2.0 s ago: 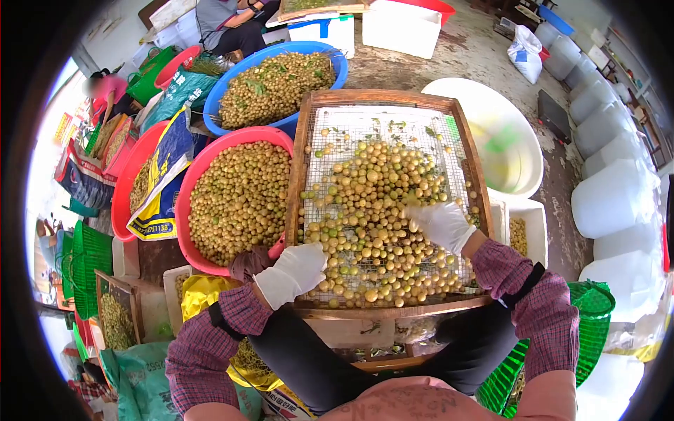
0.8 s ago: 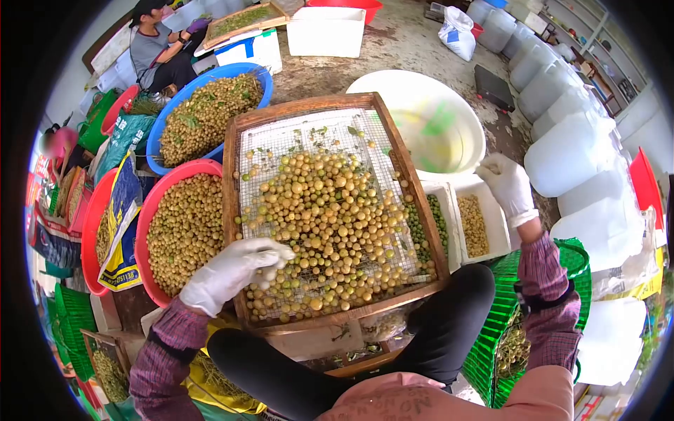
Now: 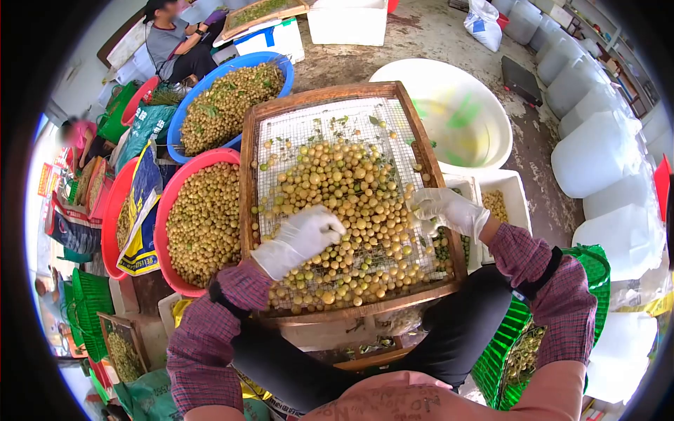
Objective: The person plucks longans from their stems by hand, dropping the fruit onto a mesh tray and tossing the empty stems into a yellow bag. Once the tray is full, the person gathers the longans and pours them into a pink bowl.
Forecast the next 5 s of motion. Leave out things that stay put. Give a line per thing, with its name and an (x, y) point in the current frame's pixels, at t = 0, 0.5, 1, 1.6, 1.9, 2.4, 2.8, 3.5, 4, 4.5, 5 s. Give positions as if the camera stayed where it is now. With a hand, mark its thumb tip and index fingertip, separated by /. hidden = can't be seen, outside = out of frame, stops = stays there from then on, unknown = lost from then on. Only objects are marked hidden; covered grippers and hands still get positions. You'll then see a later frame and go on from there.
left hand: (334, 239)/(340, 234) (361, 268)/(364, 259) (355, 255)/(352, 243) (312, 236)/(315, 231) (333, 237)/(340, 221) (345, 237)/(349, 219) (334, 213)/(343, 200) (320, 215)/(320, 215) (270, 204)/(278, 205) (279, 209)/(285, 210) (276, 212)/(283, 214)
right hand: (416, 214)/(413, 210) (382, 256)/(383, 255) (364, 248)/(365, 250) (353, 250)/(360, 253) (351, 225)/(340, 240) (377, 193)/(377, 188) (368, 208)/(367, 208) (368, 187)/(370, 185) (362, 196)/(369, 200) (387, 195)/(373, 189) (362, 182)/(358, 190)

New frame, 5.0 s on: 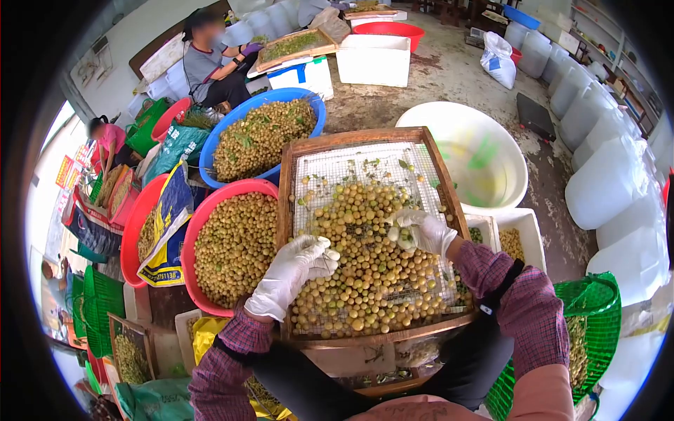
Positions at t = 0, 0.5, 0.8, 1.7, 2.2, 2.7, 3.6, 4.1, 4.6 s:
left hand: (323, 243)/(327, 246) (319, 245)/(323, 248) (321, 248)/(325, 249) (323, 258)/(327, 258) (355, 372)/(353, 362) (405, 275)/(401, 267) (366, 238)/(366, 229) (369, 263)/(372, 256) (368, 226)/(373, 223)
right hand: (396, 221)/(392, 228) (378, 267)/(382, 261) (384, 271)/(385, 263) (356, 283)/(351, 292) (434, 239)/(423, 245) (444, 252)/(444, 258) (430, 228)/(426, 235) (419, 235)/(418, 231) (421, 214)/(418, 219)

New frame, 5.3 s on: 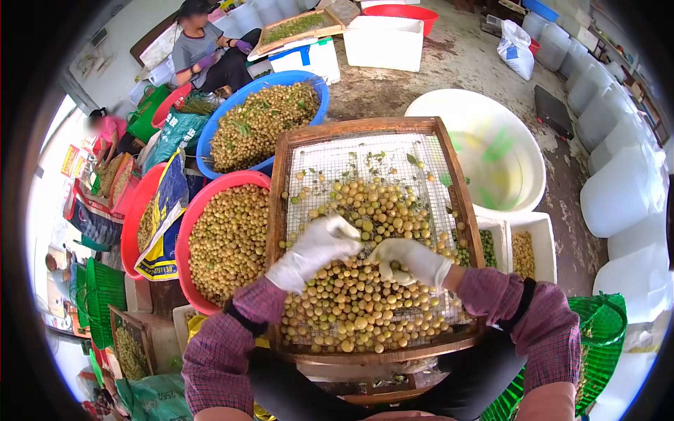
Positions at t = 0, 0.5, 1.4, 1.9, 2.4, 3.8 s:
left hand: (360, 246)/(358, 240) (369, 282)/(367, 251) (279, 240)/(281, 235) (289, 250)/(292, 246) (287, 283)/(286, 278) (286, 292)/(286, 293)
right hand: (384, 255)/(375, 259) (501, 201)/(492, 207) (494, 227)/(492, 222) (386, 241)/(371, 233) (377, 250)/(369, 240) (345, 274)/(340, 269)

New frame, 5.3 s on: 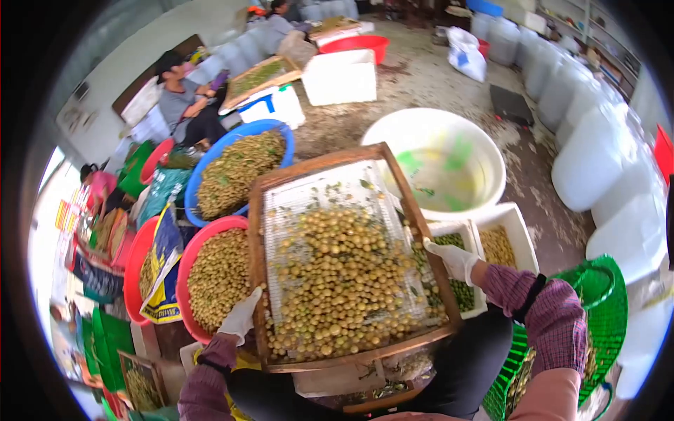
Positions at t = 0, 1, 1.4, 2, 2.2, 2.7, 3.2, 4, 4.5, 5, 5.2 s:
wood-framed mesh tray: (345, 258) (316, 295) (333, 329) (314, 350) (279, 359) (229, 353) (228, 352) (233, 346) (238, 340) (254, 304) (299, 256)
pile of loose longans: (339, 281) (323, 249) (329, 244) (307, 230) (268, 239) (230, 264) (228, 250) (220, 279) stops
left hand: (260, 291)/(266, 297) (203, 342)/(221, 331) (217, 380)/(230, 365) (212, 400)/(224, 386) (196, 409)/(209, 395) outside/(187, 399) (189, 401)/(202, 394) (204, 388)/(220, 382) (209, 384)/(225, 378) (188, 338)/(204, 333) (230, 303)/(233, 299)
right hand: (425, 243)/(422, 255) (463, 234)/(449, 240) (489, 279)/(483, 275) (471, 272)/(465, 269) (374, 259)/(378, 246) (234, 203)/(253, 203) (199, 192)/(225, 195) (161, 209)/(192, 204) (134, 216)/(173, 205) (352, 207)/(371, 211) (430, 227)/(430, 231)

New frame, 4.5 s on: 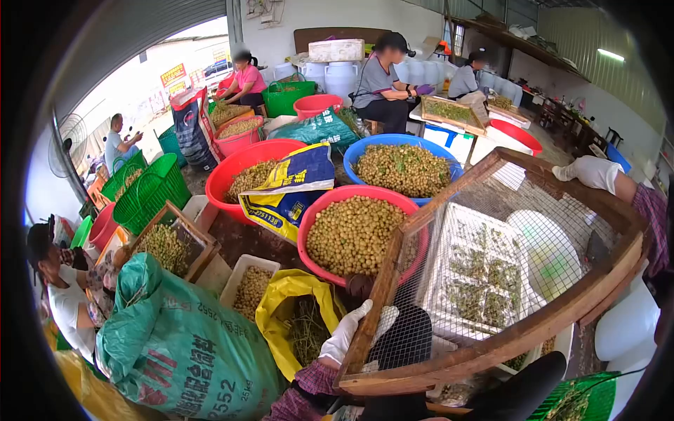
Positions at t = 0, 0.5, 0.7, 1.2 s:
wood-framed mesh tray: (490, 268) (501, 255) (498, 253) (475, 278)
left hand: (367, 299)/(386, 303) (419, 246)/(425, 254) (440, 250)/(437, 249) (386, 254)/(385, 259)
right hand: (554, 170)/(561, 184) (589, 234)/(584, 242) (565, 278)/(561, 283) (545, 297)/(544, 298)

